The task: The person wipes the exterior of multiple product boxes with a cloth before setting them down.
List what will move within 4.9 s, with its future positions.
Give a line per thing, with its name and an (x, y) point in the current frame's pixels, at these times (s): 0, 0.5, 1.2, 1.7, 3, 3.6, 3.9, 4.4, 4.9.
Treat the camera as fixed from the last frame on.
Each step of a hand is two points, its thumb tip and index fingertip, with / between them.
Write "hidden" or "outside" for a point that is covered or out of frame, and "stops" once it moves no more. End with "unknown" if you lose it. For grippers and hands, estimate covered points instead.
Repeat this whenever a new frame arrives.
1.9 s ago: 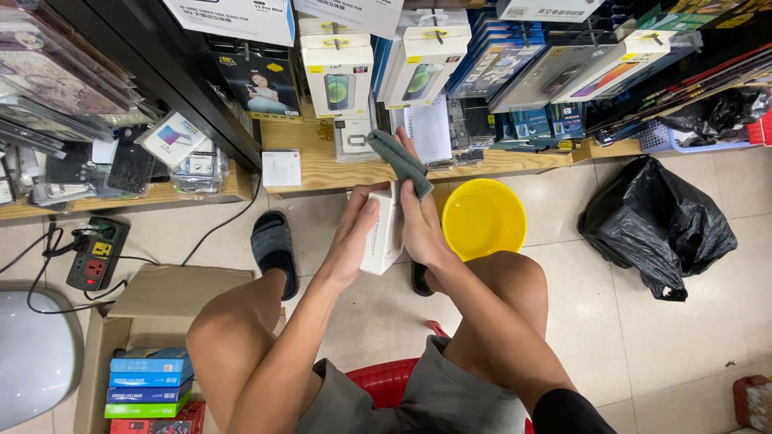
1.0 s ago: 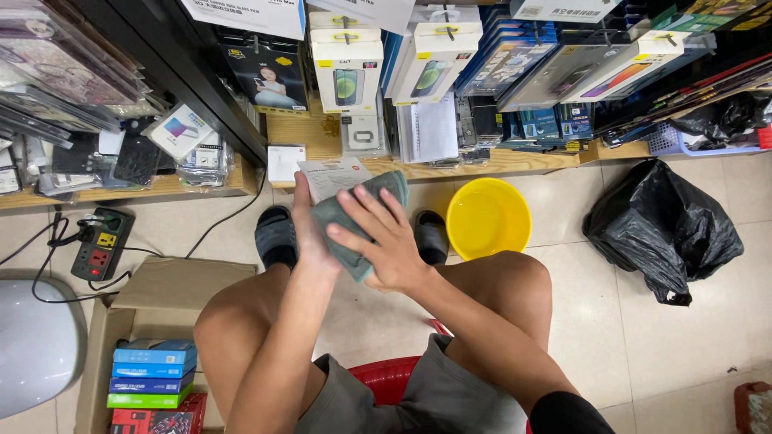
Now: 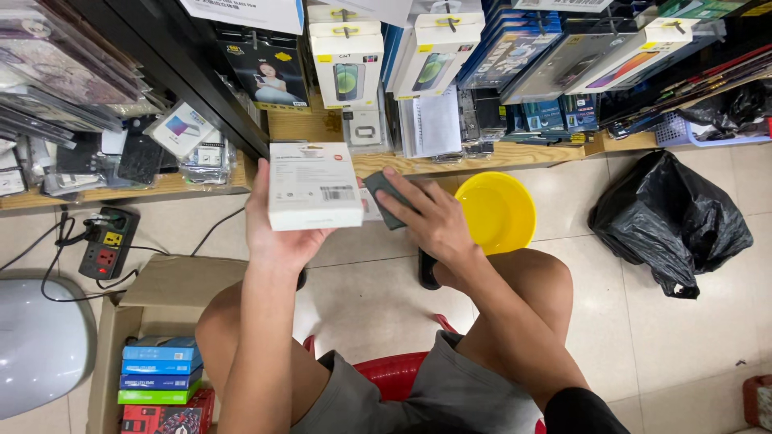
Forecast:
gray-green cleaning cloth: (386, 197) (391, 206) (361, 228) (393, 186) (409, 191) (405, 243) (411, 224) (423, 207) (410, 209)
white 67W charger box: (314, 186) (337, 173) (340, 168) (367, 201) (367, 195) (375, 226) (371, 238) (372, 240) (344, 196)
left hand: (262, 150)/(316, 150) (300, 155)/(312, 143) (318, 169)/(317, 159) (357, 178)/(354, 165) (390, 215)/(352, 151) (392, 293)/(394, 185) (383, 295)/(390, 193) (362, 289)/(387, 191) (296, 168)/(340, 150)
right hand: (408, 210)/(377, 202) (407, 179)/(409, 186) (359, 249)/(352, 209) (395, 210)/(388, 164) (407, 195)/(391, 190) (406, 243)/(381, 228) (406, 230)/(394, 207) (414, 214)/(410, 193) (400, 177)/(412, 182)

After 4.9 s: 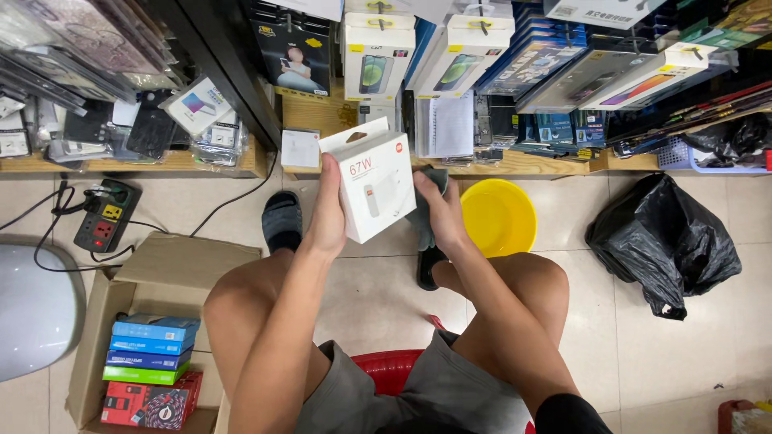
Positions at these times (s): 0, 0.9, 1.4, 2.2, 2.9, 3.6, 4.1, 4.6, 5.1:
gray-green cleaning cloth: (428, 205) (363, 205) (338, 189) (381, 200) (382, 216) (431, 199) (460, 198) (440, 193) (404, 205)
white 67W charger box: (373, 183) (324, 166) (303, 150) (297, 143) stops
white 67W charger box: hidden hidden (367, 191) (367, 191) (372, 195) (387, 167) (378, 166) (385, 173) (395, 189)
left hand: (330, 151)/(369, 139) (405, 172)/(393, 160) (410, 191)/(398, 175) (431, 199)/(423, 188) (441, 196)/(432, 184) (369, 149)/(334, 135) (354, 126)/(341, 126) (350, 138)/(368, 130) (364, 161)/(408, 158)
right hand: (423, 172)/(431, 179) (351, 176)/(365, 189) (324, 160)/(334, 179) (362, 192)/(378, 211) (365, 218)/(393, 206) (398, 207)/(411, 164) (482, 159)/(455, 172) (442, 191)/(447, 170) (395, 230)/(391, 183)

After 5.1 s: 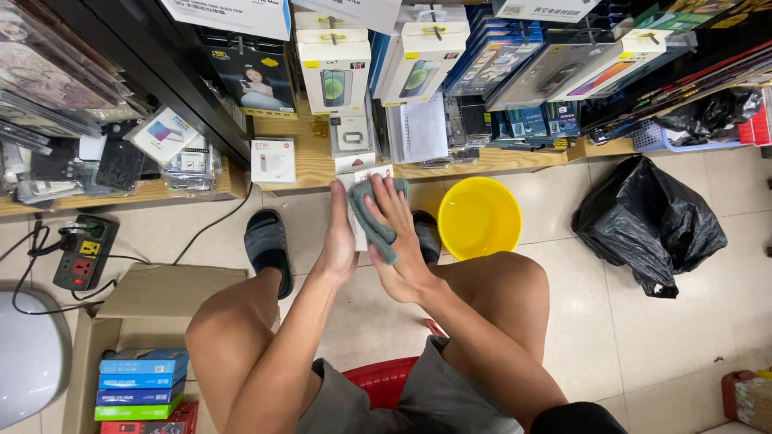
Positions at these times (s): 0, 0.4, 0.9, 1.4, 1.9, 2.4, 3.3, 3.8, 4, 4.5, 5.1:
gray-green cleaning cloth: (375, 217) (402, 177) (440, 185) (395, 222) (430, 183) (408, 212) (368, 219) (411, 178) (429, 167) (405, 212) (420, 184)
white 67W charger box: (363, 203) (386, 226) (362, 184) (344, 178) (376, 201) (366, 179) (358, 195) (389, 239) (394, 226) (345, 186) (374, 213)
left hand: (331, 177)/(377, 168) (373, 190)/(385, 180) (344, 176)/(359, 164) (317, 168)/(315, 160) (354, 191)/(350, 180) (331, 175)/(334, 167) (326, 177)/(341, 156) (384, 203)/(402, 189) (387, 199)/(405, 183) (294, 163)/(326, 150) (366, 191)/(363, 175)
right hand: (369, 243)/(360, 196) (409, 196)/(393, 148) (470, 181)/(453, 166) (403, 247)/(387, 192) (436, 197)/(427, 148) (429, 199)/(415, 183) (371, 251)/(357, 200) (422, 193)/(396, 149) (441, 168)/(436, 145) (426, 216)/(417, 196) (413, 193)/(402, 173)

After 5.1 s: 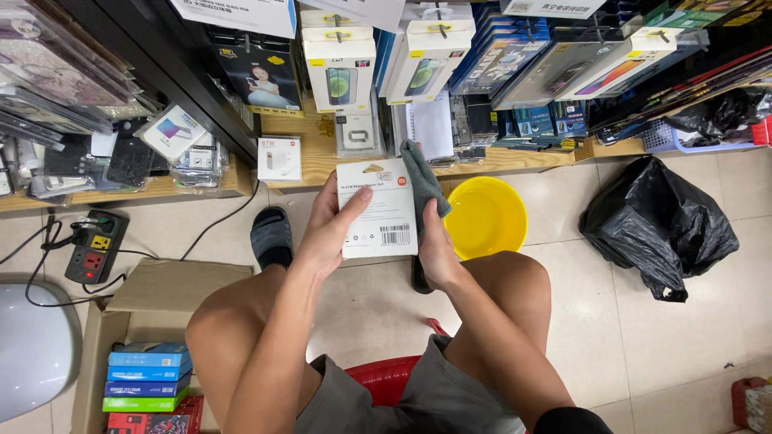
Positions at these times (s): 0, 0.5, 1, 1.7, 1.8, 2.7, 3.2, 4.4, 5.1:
gray-green cleaning cloth: (423, 181) (431, 180) (357, 202) (399, 207) (405, 200) (399, 214) (406, 224) (402, 225) (369, 228)
white 67W charger box: (376, 209) (345, 177) (325, 181) (309, 167) (325, 173) (349, 204) (361, 240) (341, 202) (320, 192)
left hand: (369, 187)/(367, 172) (323, 164)/(326, 169) (317, 169)/(308, 175) (286, 156)/(283, 161) (301, 158)/(299, 161) (364, 192)/(328, 153) (385, 243)/(398, 184) (303, 166)/(338, 157) (333, 193)/(307, 178)
right hand: (416, 189)/(406, 170) (455, 190)/(449, 174) (366, 224)/(364, 178) (436, 184)/(441, 191) (438, 187)/(439, 184) (407, 202)/(390, 206) (424, 251)/(387, 226) (374, 204)/(393, 199) (348, 200)/(361, 217)

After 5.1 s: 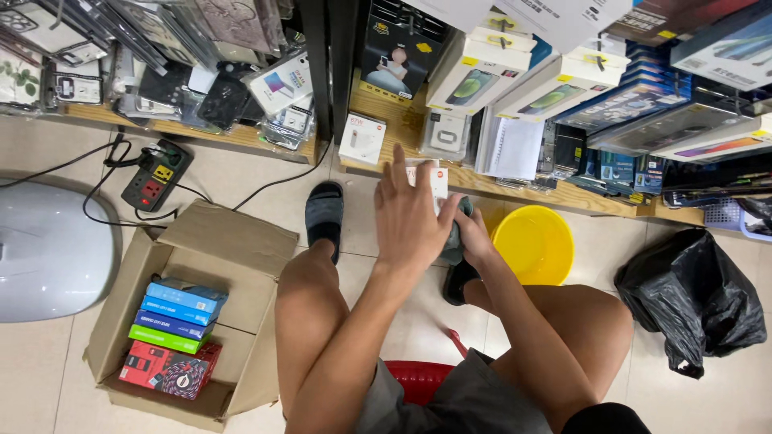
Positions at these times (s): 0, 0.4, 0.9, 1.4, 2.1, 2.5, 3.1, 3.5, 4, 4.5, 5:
gray-green cleaning cloth: (454, 231) (408, 196) (387, 165) (392, 166) (411, 227) (418, 246) (479, 229) (510, 207) (463, 182) (364, 188) (360, 138)
white 67W charger box: (428, 186) (383, 158) (364, 135) stops
white 67W charger box: (416, 204) (416, 204) (416, 204) (416, 204) (416, 204) (411, 213) (454, 172) (463, 181) (418, 172) (360, 145) (359, 112)
left hand: (455, 193)/(429, 170) (508, 228)/(492, 244) (507, 245)/(488, 238) (515, 253)/(497, 244) (525, 275)/(508, 271) (519, 253)/(511, 244) (479, 161)/(439, 148) (473, 146)/(437, 144) (393, 154)/(417, 152) (321, 149)/(367, 141) (314, 109)/(356, 114)
right hand: (441, 199)/(447, 218) (396, 170)/(410, 189) (377, 147)/(395, 170) (378, 152)/(399, 172) (398, 216)/(427, 215) (408, 217)/(425, 226) (455, 215)/(471, 180) (511, 168)/(499, 168) (453, 180)/(466, 157) (373, 209)/(343, 202) (344, 176)/(326, 143)

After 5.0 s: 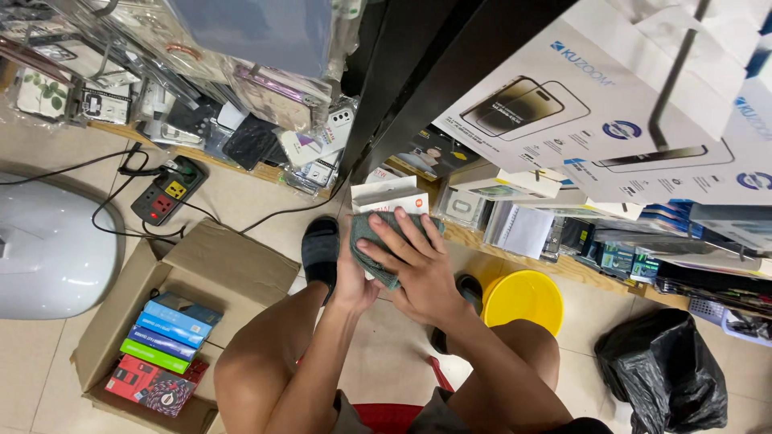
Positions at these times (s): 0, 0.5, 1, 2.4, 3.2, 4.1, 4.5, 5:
gray-green cleaning cloth: (388, 245) (476, 246) (355, 317) (369, 316) (331, 330) (317, 284) (389, 288) (348, 334)
white 67W charger box: (390, 215) (399, 237) (357, 232) (336, 273) (310, 274) (344, 278) (316, 257) (328, 278)
left hand: (347, 206)/(387, 216) (360, 220)/(394, 217) (295, 240)/(352, 249) (317, 307)/(326, 286) (297, 308)/(273, 251) (306, 298)/(347, 282) (239, 293)/(286, 254) (310, 310)/(308, 277)
right hand: (367, 281)/(354, 245) (493, 250)/(494, 243) (336, 366)/(316, 317) (394, 346)/(357, 271) (336, 352)/(329, 312) (330, 302)/(309, 261) (411, 299)/(404, 264) (360, 365)/(338, 307)

